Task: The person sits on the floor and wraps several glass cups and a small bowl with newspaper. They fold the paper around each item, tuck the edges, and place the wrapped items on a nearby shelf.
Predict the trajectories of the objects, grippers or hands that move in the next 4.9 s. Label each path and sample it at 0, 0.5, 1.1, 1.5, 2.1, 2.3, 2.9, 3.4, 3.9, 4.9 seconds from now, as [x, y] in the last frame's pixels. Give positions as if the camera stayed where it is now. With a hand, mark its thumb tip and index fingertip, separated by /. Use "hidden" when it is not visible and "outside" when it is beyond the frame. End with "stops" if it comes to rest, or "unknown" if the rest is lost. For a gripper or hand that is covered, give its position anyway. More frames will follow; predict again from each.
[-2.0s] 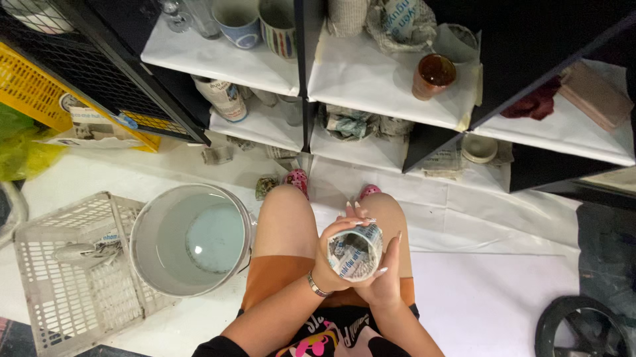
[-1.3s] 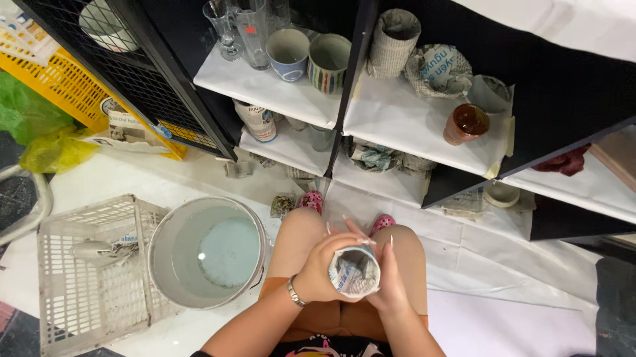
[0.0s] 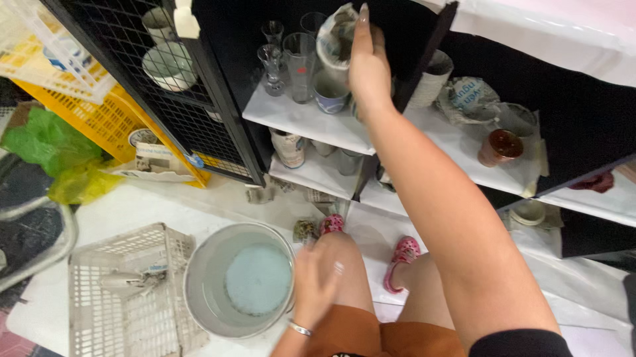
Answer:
newspaper-wrapped cup: [340, 42] [345, 41] [355, 53] hidden hidden hidden hidden hidden hidden hidden
newspaper sheet with red masthead: [497, 222] [497, 222] [497, 222] [497, 222] [497, 222] [493, 223] [498, 215] [438, 269] [429, 285] [418, 292]
left hand: [339, 269]/[320, 244] [360, 272]/[345, 248] [359, 267]/[347, 245] [359, 267]/[351, 246] [363, 267]/[357, 244] [369, 266]/[365, 243] [366, 264]/[362, 243] [405, 285]/[405, 280] [409, 288]/[409, 285] [406, 283]/[400, 292]
right hand: [367, 17]/[365, 20] [361, 13]/[369, 25] [372, 41]/[378, 55] [364, 20]/[383, 8] [504, 243]/[505, 239] [497, 223]/[504, 223] [507, 221]/[498, 223] [458, 289]/[449, 287] [432, 321]/[450, 281] [417, 316]/[414, 289]

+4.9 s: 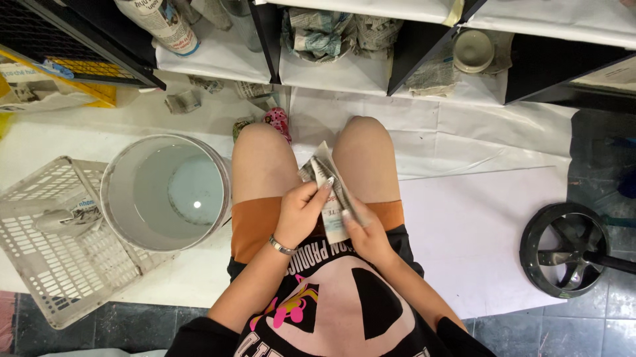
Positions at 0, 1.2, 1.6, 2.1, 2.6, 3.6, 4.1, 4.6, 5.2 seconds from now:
newspaper sheet with red masthead: [330, 193] [360, 195] [348, 182] [344, 164] [370, 190] [383, 176] [368, 169] [372, 173] [368, 181]
small cream bowl: [473, 51] [473, 51] [473, 51] [473, 51] [473, 51] [473, 51] [477, 56] [481, 62] [389, 171]
left hand: [328, 186]/[326, 197] [336, 189]/[331, 185] [321, 185]/[319, 183] [298, 186]/[300, 178] [319, 178]/[321, 172] [383, 236]/[394, 198] [383, 235]/[393, 196] [386, 234]/[393, 193] [371, 230]/[363, 164]
right hand: [345, 216]/[342, 190] [404, 182]/[384, 164] [373, 192]/[366, 189] [400, 186]/[394, 187] [421, 192]/[418, 191] [473, 101]/[458, 108] [467, 81]/[461, 84] [477, 108]/[468, 113] [392, 197]/[389, 210]

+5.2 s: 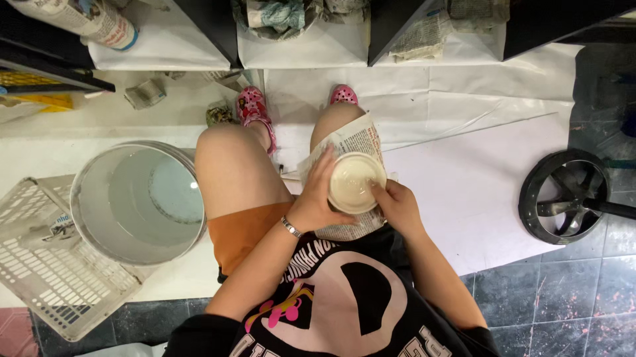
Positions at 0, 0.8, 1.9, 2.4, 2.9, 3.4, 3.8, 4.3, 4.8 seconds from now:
newspaper sheet with red masthead: [343, 178] [339, 175] [337, 167] [333, 167] [331, 171] [331, 169] [330, 169] [329, 168] [325, 157]
left hand: [354, 223]/[339, 155] [361, 216]/[359, 167] [350, 209]/[351, 166] [342, 202]/[343, 173] [329, 194]/[348, 167] [329, 177]/[349, 163] [327, 180]/[347, 165] [326, 182]/[345, 168] [312, 253]/[322, 208]
right hand: [375, 183]/[373, 196] [408, 178]/[386, 174] [374, 205]/[402, 162] [362, 206]/[356, 184] [380, 227]/[389, 188] [370, 199]/[362, 194] [363, 206]/[358, 195] [363, 183]/[362, 168] [368, 167]/[363, 164]

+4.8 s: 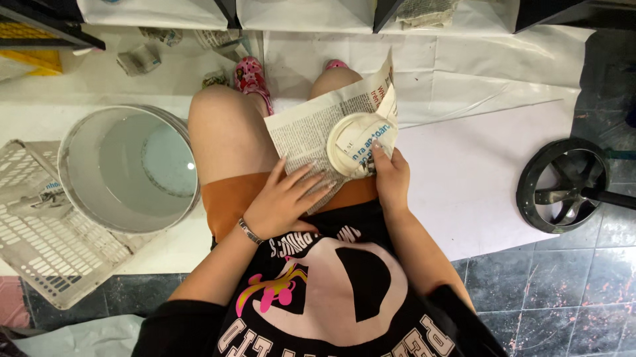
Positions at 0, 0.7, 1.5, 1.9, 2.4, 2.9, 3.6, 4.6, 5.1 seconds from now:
newspaper sheet with red masthead: [333, 134] [336, 133] [335, 130] [335, 132] [342, 119] [352, 120] [326, 120] [349, 137] [355, 142]
small cream bowl: [359, 145] [359, 141] [351, 143] [354, 141] [344, 137] [354, 131] [334, 139] [345, 157] [345, 161]
left hand: [315, 231]/[328, 185] [329, 204]/[316, 205] [322, 161]/[320, 164] [340, 171]/[338, 162] [318, 152]/[326, 152] [321, 154]/[315, 122] [316, 149]/[318, 140] [329, 160]/[330, 157] [328, 164]/[330, 156]
right hand: [376, 146]/[371, 144] [383, 141]/[374, 140] [372, 149]/[361, 149] [376, 147]/[363, 150] [372, 146]/[359, 142] [375, 147]/[357, 137] [354, 157]/[345, 149] [369, 160]/[383, 157] [381, 158]/[375, 139]

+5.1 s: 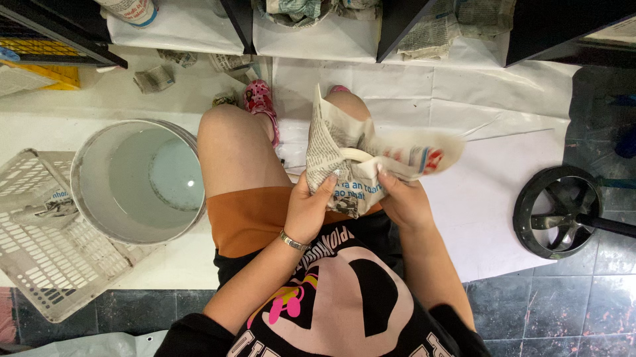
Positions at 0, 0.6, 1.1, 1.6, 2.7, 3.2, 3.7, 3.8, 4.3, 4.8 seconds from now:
newspaper sheet with red masthead: [358, 159] [344, 156] [343, 157] [347, 173] [362, 244] [356, 190] [341, 193] [338, 197] [342, 200] [344, 218]
left hand: [332, 179]/[333, 171] [332, 175]/[335, 168] [328, 171]/[334, 168] [334, 197]/[340, 178] [345, 250]/[365, 230] [345, 221]/[347, 203] [337, 207]/[336, 191] [336, 208]/[335, 193] [334, 212]/[333, 197] [336, 218]/[336, 199]
right hand: [383, 175]/[377, 156] [373, 194]/[359, 174] [350, 214]/[349, 179] [402, 209]/[395, 177] [415, 249]/[423, 245] [388, 221]/[358, 190] [362, 195]/[355, 180] [359, 202]/[353, 185] [357, 209]/[370, 156] [351, 218]/[333, 206]

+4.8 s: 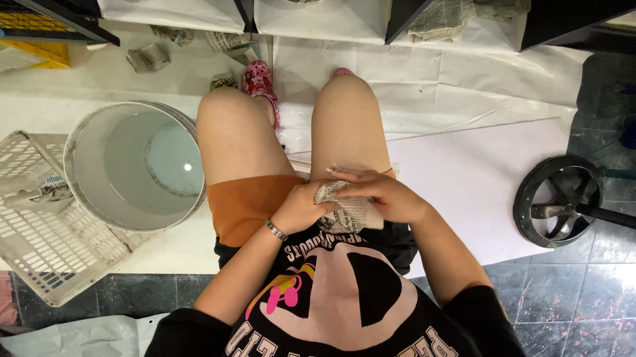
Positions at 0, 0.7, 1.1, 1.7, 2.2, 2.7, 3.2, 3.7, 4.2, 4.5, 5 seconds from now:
newspaper sheet with red masthead: [345, 206] [337, 202] [337, 205] [353, 205] [339, 198] [336, 194] [335, 191] [343, 185] [346, 162] [347, 166] [345, 157]
left hand: [336, 206]/[336, 187] [335, 199]/[341, 183] [322, 183]/[338, 186] [351, 198]/[347, 170] [322, 173]/[327, 184] [315, 169]/[321, 182] [315, 167]/[322, 180] [325, 157]/[324, 175] [320, 158]/[325, 138] [319, 148]/[330, 156] [313, 145]/[325, 149]
right hand: [352, 206]/[334, 194] [348, 236]/[340, 192] [353, 217]/[340, 197] [361, 206]/[354, 198] [361, 177]/[347, 172] [356, 175]/[359, 162] [352, 177]/[349, 158] [365, 158]/[352, 172] [388, 147]/[360, 144] [385, 154]/[366, 141] [384, 133]/[360, 139]

